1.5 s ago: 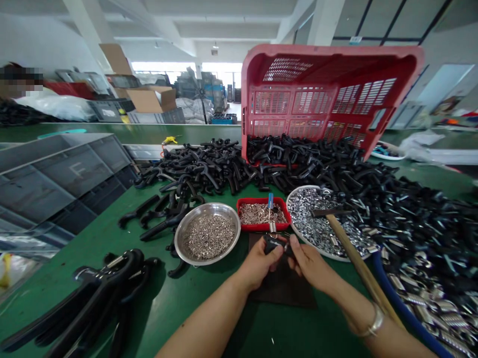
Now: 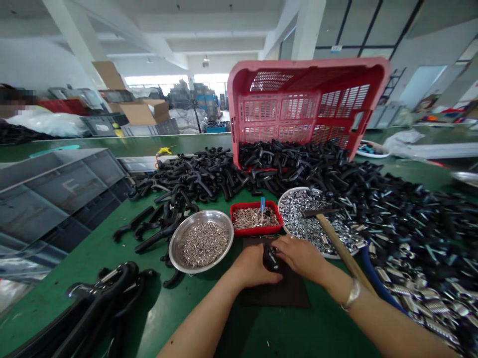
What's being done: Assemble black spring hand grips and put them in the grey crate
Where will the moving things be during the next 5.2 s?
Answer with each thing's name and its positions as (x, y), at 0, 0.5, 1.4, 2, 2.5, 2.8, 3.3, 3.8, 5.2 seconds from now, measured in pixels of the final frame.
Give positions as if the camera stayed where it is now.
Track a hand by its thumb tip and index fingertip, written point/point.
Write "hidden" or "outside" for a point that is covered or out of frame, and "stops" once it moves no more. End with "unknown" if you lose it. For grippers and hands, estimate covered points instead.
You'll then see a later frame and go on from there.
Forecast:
black grip handle with spring: (270, 258) (273, 255) (273, 255) (273, 255) (273, 255) (276, 257) (274, 254) (275, 255) (296, 256)
wooden-handled hammer: (344, 253) (344, 253) (351, 251) (350, 250) (351, 250) (349, 254) (339, 264) (326, 278) (371, 278)
left hand: (281, 278)/(275, 256) (260, 225)/(256, 222) (255, 213)/(253, 216) (277, 242)/(280, 243) (276, 241)/(286, 225) (281, 250)/(282, 241) (279, 274)/(268, 246) (279, 274)/(266, 247) (327, 273)/(321, 263)
right hand: (281, 253)/(272, 248) (303, 251)/(301, 244) (345, 252)/(341, 245) (347, 255)/(343, 249) (352, 254)/(348, 244) (353, 266)/(354, 257) unknown

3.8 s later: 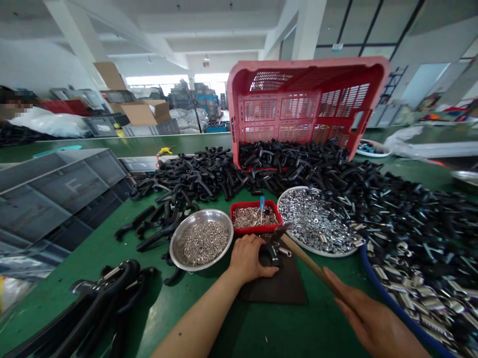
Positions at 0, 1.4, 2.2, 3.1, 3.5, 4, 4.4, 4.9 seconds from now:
black grip handle with spring: (273, 252) (292, 253) (292, 253) (292, 253) (292, 253) (283, 253) (278, 253) (280, 246)
wooden-handled hammer: (321, 273) (358, 275) (356, 279) (349, 276) (347, 275) (324, 274) (322, 281) (366, 250)
left hand: (276, 271)/(265, 244) (324, 269)/(318, 260) (326, 274)/(325, 272) (275, 240)/(276, 239) (278, 244)/(280, 244) (278, 269)/(267, 244) (278, 269)/(265, 245) (292, 266)/(271, 242)
right hand: (342, 304)/(328, 269) (362, 281)/(357, 258) (360, 284)/(355, 262) (354, 285)/(349, 263) (352, 288)/(347, 263) (345, 300)/(329, 267) (339, 305)/(325, 271) (321, 241)/(317, 233)

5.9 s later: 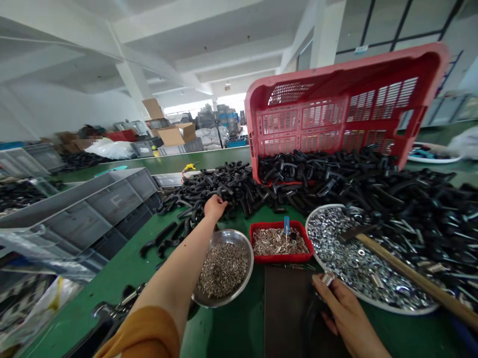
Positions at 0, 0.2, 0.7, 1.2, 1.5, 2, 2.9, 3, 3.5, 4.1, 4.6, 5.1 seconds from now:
black grip handle with spring: (314, 303) (316, 306) (325, 308) (317, 299) (317, 307) (307, 306) (308, 299) (306, 303) (301, 300) stops
plain black grip handle: (223, 200) (247, 200) (291, 268) (300, 284) (300, 287) (293, 280) (295, 272) (293, 274) (293, 276) (280, 308) stops
left hand: (228, 201)/(225, 200) (249, 212)/(244, 203) (298, 262)/(309, 287) (294, 269)/(310, 310) (293, 268)/(306, 310) (287, 266)/(297, 285) (333, 335)/(287, 259) (328, 336)/(285, 263) (322, 349)/(290, 267) (279, 250)/(276, 246) (279, 239)/(277, 239) (286, 277)/(293, 276)
right hand: (313, 277)/(312, 284) (316, 277)/(314, 281) (319, 282)/(321, 289) (310, 285)/(310, 289) (311, 290)/(307, 294) (299, 278)/(298, 283) (301, 272)/(296, 274) (301, 275)/(294, 280) (295, 246)/(290, 244) (294, 241)/(295, 242) (336, 307)/(320, 292) (314, 274)/(311, 275)

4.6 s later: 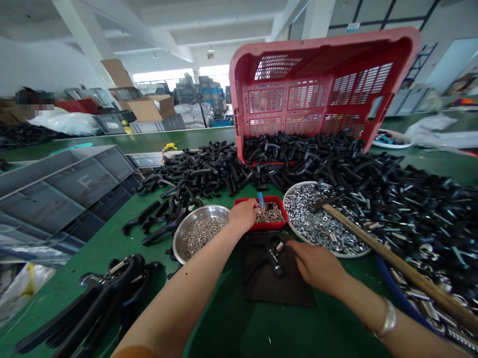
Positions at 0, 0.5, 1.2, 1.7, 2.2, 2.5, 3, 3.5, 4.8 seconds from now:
black grip handle with spring: (275, 259) (275, 259) (275, 259) (276, 259) (276, 258) (275, 259) (273, 258) (271, 259) (261, 252)
plain black grip handle: (258, 263) (258, 263) (258, 263) (267, 249) (270, 246) (269, 247) (266, 248) (264, 250) (271, 275)
wooden-handled hammer: (379, 249) (379, 249) (379, 249) (379, 249) (382, 248) (379, 249) (344, 280) (340, 282) (363, 253)
left hand: (260, 210)/(258, 211) (264, 239)/(270, 238) (267, 242)/(270, 241) (272, 248)/(272, 247) (284, 286)/(272, 245) (283, 285)/(268, 233) (283, 285)/(268, 235) (283, 285)/(268, 235) (262, 226)/(268, 252)
right hand: (301, 257)/(290, 249) (287, 235)/(284, 236) (288, 245)/(282, 236) (292, 249)/(282, 237) (356, 241)/(351, 229) (367, 246)/(363, 237) (370, 306)/(349, 275) (363, 309)/(344, 277) (285, 244)/(278, 240)

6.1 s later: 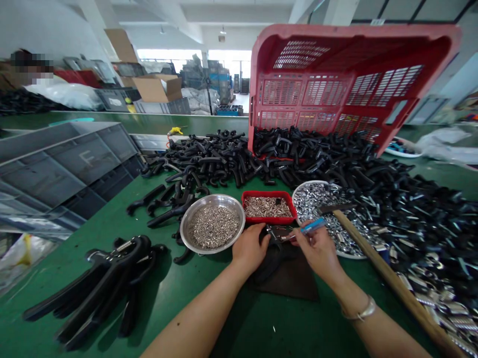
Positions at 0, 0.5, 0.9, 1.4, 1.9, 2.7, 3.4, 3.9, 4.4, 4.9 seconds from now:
black grip handle with spring: (273, 238) (273, 236) (273, 237) (274, 237) (273, 234) (272, 236) (273, 236) (251, 249) stops
blue-handled pick tool: (308, 228) (304, 231) (293, 230) (311, 233) (307, 231) (290, 231) (296, 233) (292, 194) (258, 203) (258, 203)
left hand: (268, 235)/(266, 223) (268, 234)/(265, 223) (268, 234)/(267, 224) (267, 234)/(266, 223) (267, 235)/(264, 224) (267, 234)/(265, 223) (267, 234)/(265, 223) (255, 228)/(254, 222) (220, 232)/(219, 232) (220, 228)/(219, 227)
right hand: (295, 232)/(301, 227) (289, 234)/(297, 232) (285, 232)/(291, 229) (292, 233)/(302, 230) (288, 234)/(297, 232) (279, 233)/(286, 229) (283, 236)/(288, 231) (285, 200)/(290, 196) (226, 224)/(229, 220) (230, 219)/(228, 223)

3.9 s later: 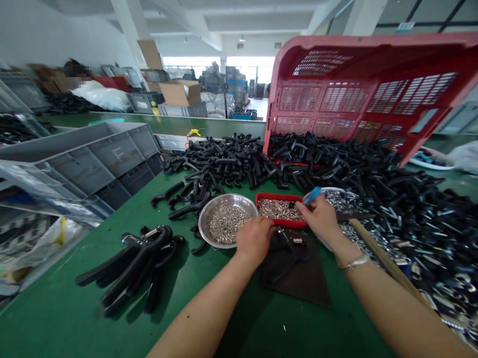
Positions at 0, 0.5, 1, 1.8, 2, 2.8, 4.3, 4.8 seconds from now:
blue-handled pick tool: (309, 198) (277, 204) stops
small metal rivet: hidden hidden (243, 216) (311, 236) (307, 232) (302, 238) (287, 243) (286, 240)
left hand: (269, 228)/(268, 223) (234, 230)/(233, 230) (235, 225)/(234, 225) (238, 226)/(238, 227) (238, 225)/(237, 226) (282, 248)/(283, 246) (291, 242)/(282, 244) (290, 237)/(280, 242)
right hand: (300, 204)/(305, 200) (240, 222)/(243, 218) (245, 218)/(242, 221) (316, 239)/(309, 238) (314, 236)/(307, 233) (311, 242)/(300, 236) (290, 248)/(287, 248) (288, 244)/(285, 241)

